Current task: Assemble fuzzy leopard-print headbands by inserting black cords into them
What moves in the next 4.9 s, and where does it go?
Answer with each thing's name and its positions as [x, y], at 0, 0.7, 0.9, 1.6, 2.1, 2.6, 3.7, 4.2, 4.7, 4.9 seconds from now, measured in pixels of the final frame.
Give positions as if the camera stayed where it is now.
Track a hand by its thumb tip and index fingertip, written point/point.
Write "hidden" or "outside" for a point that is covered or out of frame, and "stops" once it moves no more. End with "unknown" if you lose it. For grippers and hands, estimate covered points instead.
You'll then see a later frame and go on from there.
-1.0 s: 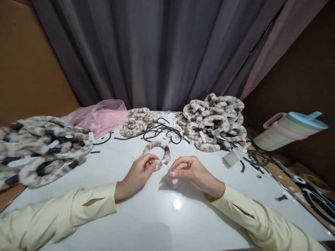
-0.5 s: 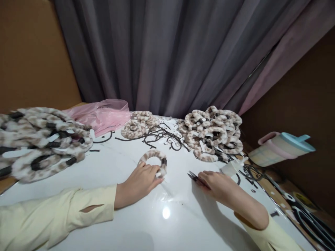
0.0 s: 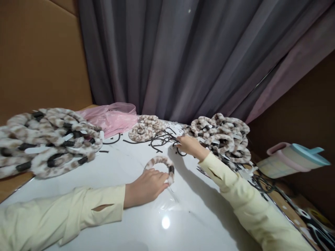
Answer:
fuzzy leopard-print headband: [160, 167] [161, 169] [162, 171] [165, 177] [164, 176] [169, 175] [168, 171] [173, 175] [169, 173] [168, 173]
black cord: hidden [176, 125] [183, 100] [190, 168] [177, 179] [182, 175] [184, 183] [185, 186] [181, 185] [179, 185]
left hand: [168, 184]/[165, 184] [168, 187]/[166, 184] [165, 190]/[168, 181] [172, 176]/[172, 175] [170, 171]/[172, 175] [171, 183]/[173, 181] [171, 184]/[168, 187] [173, 177]/[164, 182] [172, 181]/[166, 187] [172, 183]/[166, 187]
right hand: [177, 145]/[178, 142] [174, 114]/[173, 113] [182, 101]/[182, 97] [198, 172]/[189, 170] [168, 184]/[165, 176] [174, 176]/[174, 183] [181, 180]/[174, 181] [180, 189]/[175, 189] [185, 184]/[179, 182] [185, 187]/[179, 183]

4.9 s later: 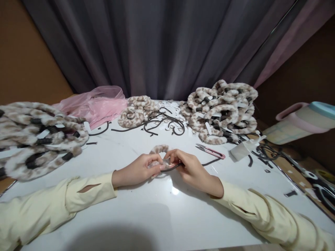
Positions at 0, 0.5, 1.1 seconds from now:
left hand: [166, 166]/[161, 172] [162, 179]/[165, 182] [186, 161]/[178, 163]
right hand: [182, 168]/[174, 166] [174, 175]/[167, 166] [184, 167]/[170, 170]

